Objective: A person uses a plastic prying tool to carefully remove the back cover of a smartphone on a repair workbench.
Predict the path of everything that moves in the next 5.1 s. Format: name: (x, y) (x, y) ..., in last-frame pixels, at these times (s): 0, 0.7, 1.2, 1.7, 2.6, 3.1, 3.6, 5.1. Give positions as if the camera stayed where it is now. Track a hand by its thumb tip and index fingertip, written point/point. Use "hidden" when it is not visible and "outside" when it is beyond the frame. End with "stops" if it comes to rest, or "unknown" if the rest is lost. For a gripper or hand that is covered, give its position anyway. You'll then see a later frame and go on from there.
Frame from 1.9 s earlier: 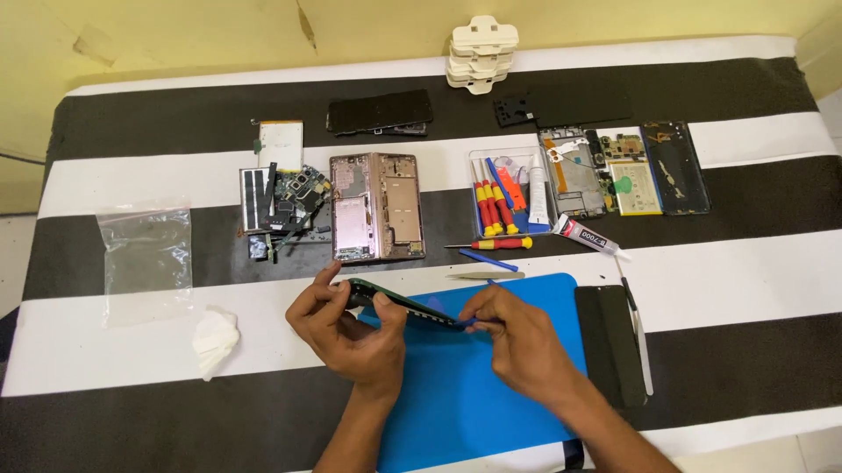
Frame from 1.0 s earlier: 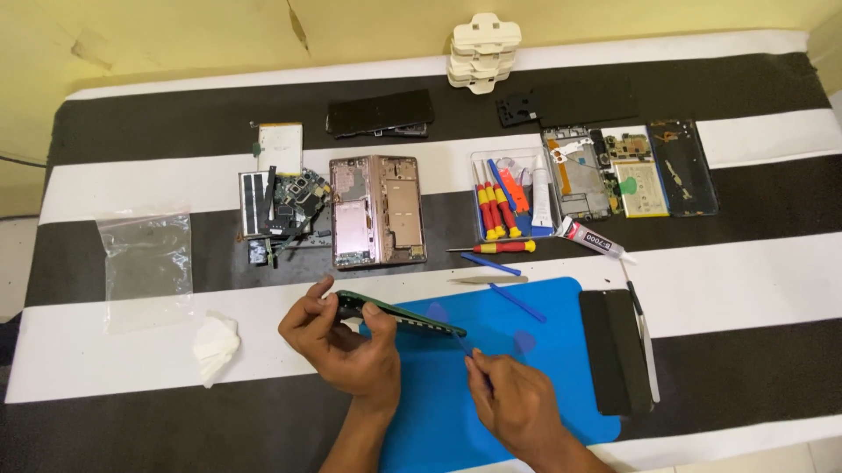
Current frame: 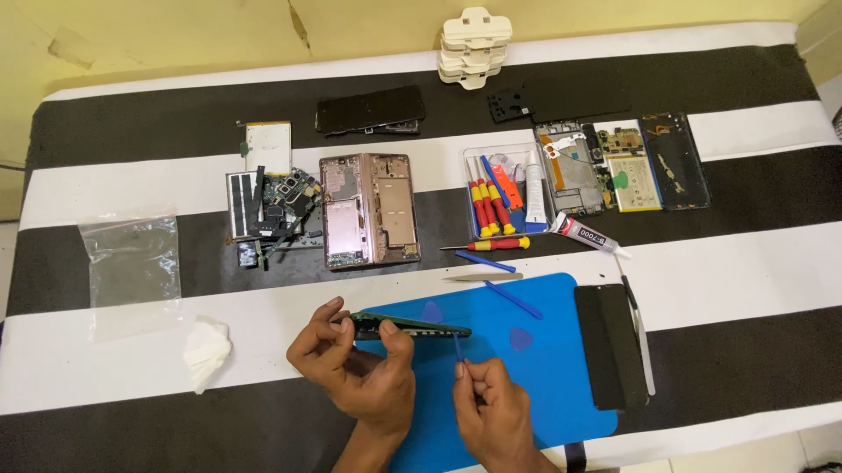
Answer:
green smartphone: (408, 327) (419, 335) (417, 333) (417, 333) (384, 308) (401, 325) (404, 333) (401, 342)
blue plastic pry tool: (459, 352) (470, 347) (468, 348) (470, 339) (435, 346) (437, 358) (436, 373) (434, 383)
left hand: (382, 324)/(353, 327) (402, 335)/(374, 341) (401, 333)/(375, 339) (394, 334)/(367, 338) (338, 300)/(315, 303) (356, 332)/(326, 322) (396, 347)/(365, 326) (409, 371)/(420, 351)
right hand: (456, 374)/(462, 382) (475, 364)/(474, 373) (462, 369)/(470, 353) (477, 357)/(474, 339) (453, 340)/(443, 305) (461, 353)/(455, 319) (471, 359)/(460, 330) (525, 316)/(526, 303)

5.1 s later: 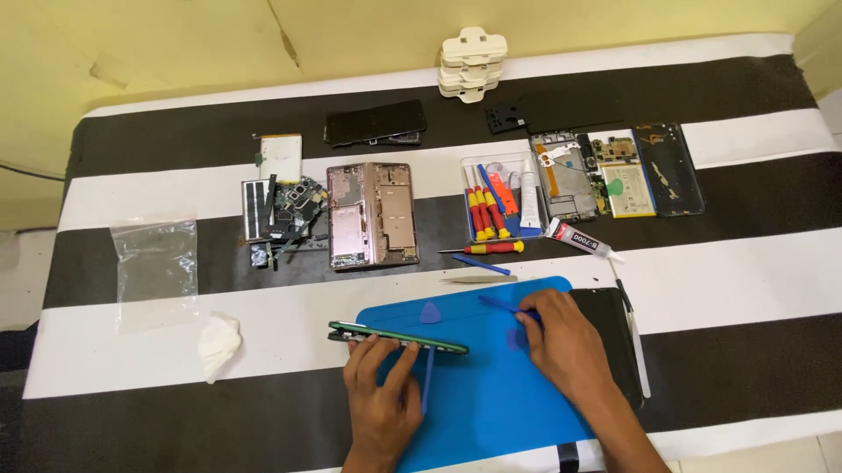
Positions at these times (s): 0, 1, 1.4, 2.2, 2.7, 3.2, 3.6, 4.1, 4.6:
blue plastic pry tool: (428, 378) (429, 365) (431, 366) (436, 362) (435, 377) (435, 371) stops
blue plastic pry tool: (508, 307) (525, 303) stops
right hand: (519, 318)/(520, 306) (534, 316)/(533, 290) (515, 351)/(514, 336) (475, 361)/(478, 351) (481, 347)/(487, 351) (469, 362)/(465, 341) (459, 366)/(455, 346) (460, 369)/(455, 348) (456, 369)/(455, 339)

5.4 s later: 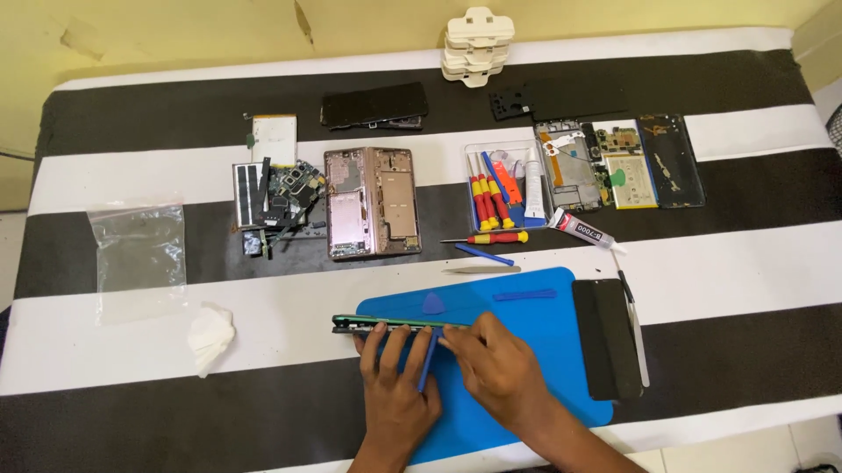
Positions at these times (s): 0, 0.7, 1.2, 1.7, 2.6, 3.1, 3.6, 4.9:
green smartphone: (403, 325) (400, 326) (406, 326) (408, 328) (423, 311) (436, 324) (420, 322) (453, 334)
blue plastic pry tool: (428, 361) (447, 362) (456, 358) (462, 364) (450, 349) stops
blue triangular opening pick: hidden hidden hidden hidden (477, 348) (488, 371) hidden hidden
left hand: (420, 366)/(428, 333) (412, 367)/(424, 334) (416, 367)/(427, 333) (416, 371)/(429, 338) (393, 302)/(364, 275) (432, 327)/(387, 291) (405, 321)/(369, 294) (483, 370)/(441, 332)
right hand: (450, 340)/(449, 327) (457, 348)/(437, 319) (466, 353)/(461, 341) (468, 358)/(477, 355) (479, 371)/(488, 370) (478, 388)/(488, 396) (480, 420)/(461, 426) (468, 357)/(473, 365)

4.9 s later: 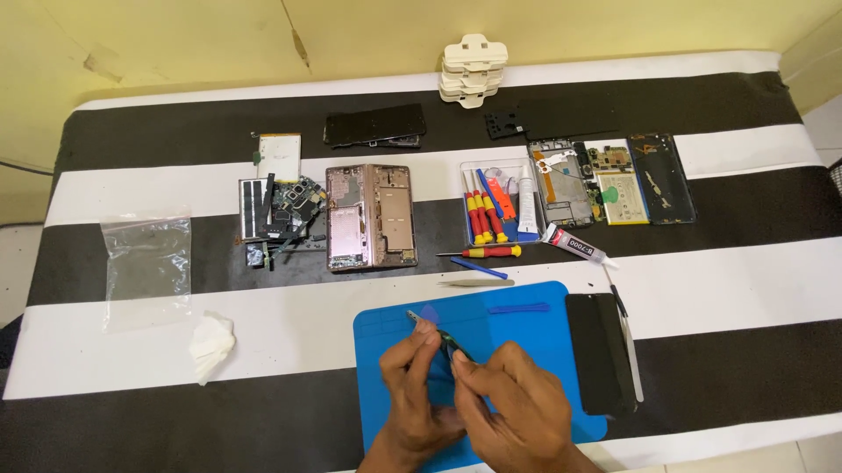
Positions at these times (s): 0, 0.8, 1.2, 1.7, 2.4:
green smartphone: (445, 342) (441, 362) (431, 366) (404, 332) (409, 326)
blue triangular opening pick: hidden (457, 402) (452, 436) (506, 350) (524, 343)
left hand: (474, 377)/(433, 340) (413, 357)/(437, 355) (425, 366)/(420, 329) (406, 336)/(387, 295) (409, 347)/(374, 301)
right hand: (457, 363)/(461, 370) (469, 411)/(467, 422) (451, 441)/(457, 453) (507, 359)/(507, 346) (455, 380)/(450, 341)

